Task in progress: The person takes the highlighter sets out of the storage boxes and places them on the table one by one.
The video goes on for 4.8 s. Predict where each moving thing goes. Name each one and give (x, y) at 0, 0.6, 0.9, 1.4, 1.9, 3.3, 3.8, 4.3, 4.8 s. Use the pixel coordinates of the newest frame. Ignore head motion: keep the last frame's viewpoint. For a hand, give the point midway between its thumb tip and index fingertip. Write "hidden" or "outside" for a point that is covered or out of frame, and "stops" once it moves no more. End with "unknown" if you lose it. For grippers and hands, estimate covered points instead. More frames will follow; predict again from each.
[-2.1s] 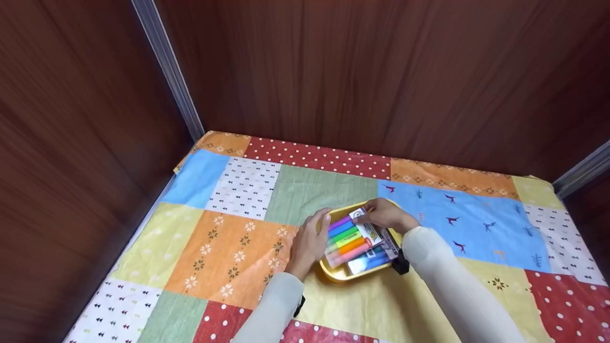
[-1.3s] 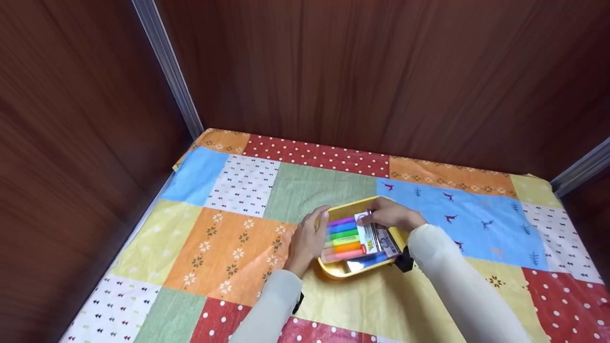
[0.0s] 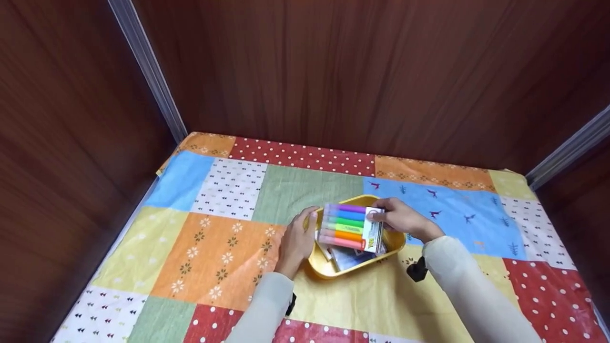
rainbow neon highlighter pack: (351, 228) (363, 221) (372, 217) (388, 220) (402, 224) (432, 240) (436, 249) (427, 257) (422, 263)
right hand: (371, 211) (385, 213) (395, 212) (410, 224) (424, 229) (453, 251) (454, 259) (445, 264) (440, 272)

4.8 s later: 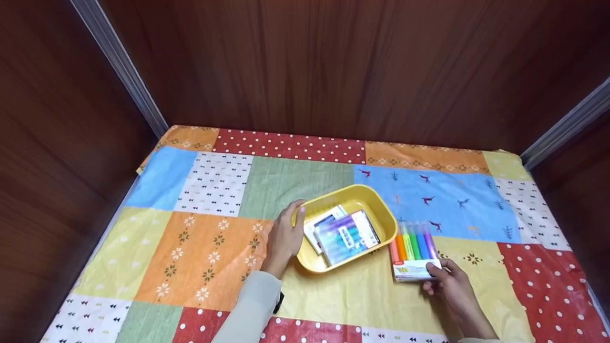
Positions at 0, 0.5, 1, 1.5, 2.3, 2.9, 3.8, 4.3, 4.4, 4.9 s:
right hand: (433, 260) (432, 267) (433, 271) (436, 269) (429, 254) (417, 243) (381, 225) (358, 220) (357, 218) (354, 212)

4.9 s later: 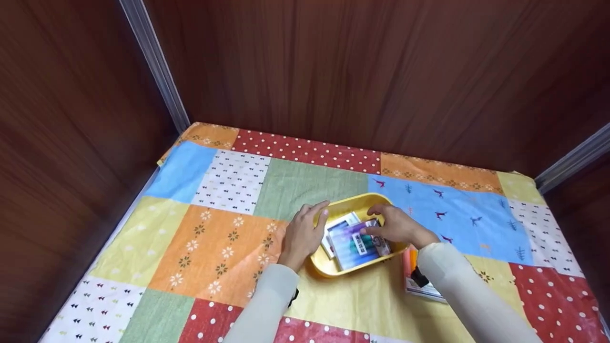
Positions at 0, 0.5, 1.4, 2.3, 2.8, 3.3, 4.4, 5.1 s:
blue-purple highlighter pack: (358, 244) (359, 244) (360, 243) (363, 247) (366, 247) (371, 239) (402, 230) (429, 227)
right hand: (368, 219) (362, 221) (362, 227) (370, 234) (374, 234) (379, 224) (414, 219) (445, 220)

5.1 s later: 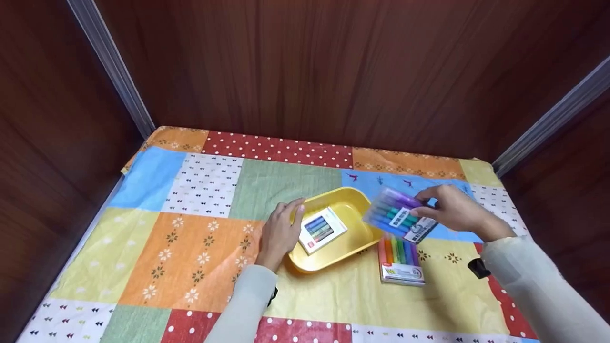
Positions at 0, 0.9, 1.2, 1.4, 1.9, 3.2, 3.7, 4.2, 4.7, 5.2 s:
blue-purple highlighter pack: (400, 215) (424, 216) (431, 216) (434, 217) (439, 225) (438, 246) (440, 249) (441, 250) (429, 250) (429, 250)
right hand: (414, 207) (436, 213) (443, 215) (449, 217) (453, 227) (455, 254) (459, 262) (462, 257) (465, 256) (456, 250)

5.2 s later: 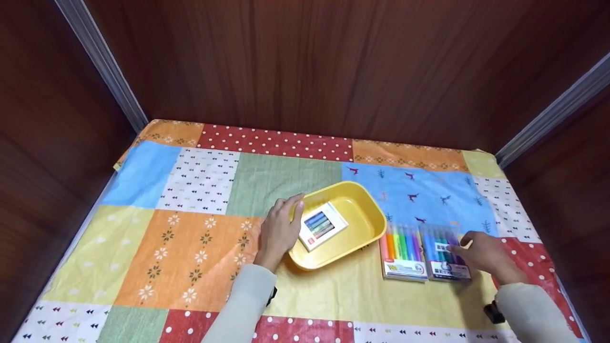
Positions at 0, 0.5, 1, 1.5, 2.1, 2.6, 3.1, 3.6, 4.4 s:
right hand: (459, 244) (448, 239) (423, 228) (403, 220) (377, 217) (351, 220) (325, 213) (310, 214) (323, 225)

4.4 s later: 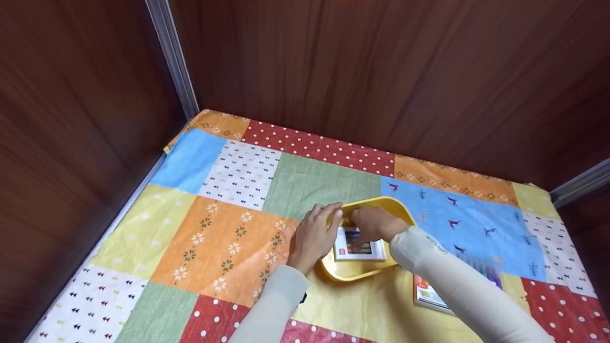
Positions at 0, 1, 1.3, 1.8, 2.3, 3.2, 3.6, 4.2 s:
white box of colored markers: (359, 244) (362, 246) (364, 246) (371, 242) (388, 233) (430, 227) (453, 232) (485, 244)
right hand: (357, 238) (364, 239) (369, 236) (378, 233) (398, 227) (437, 217) (463, 224) (498, 235)

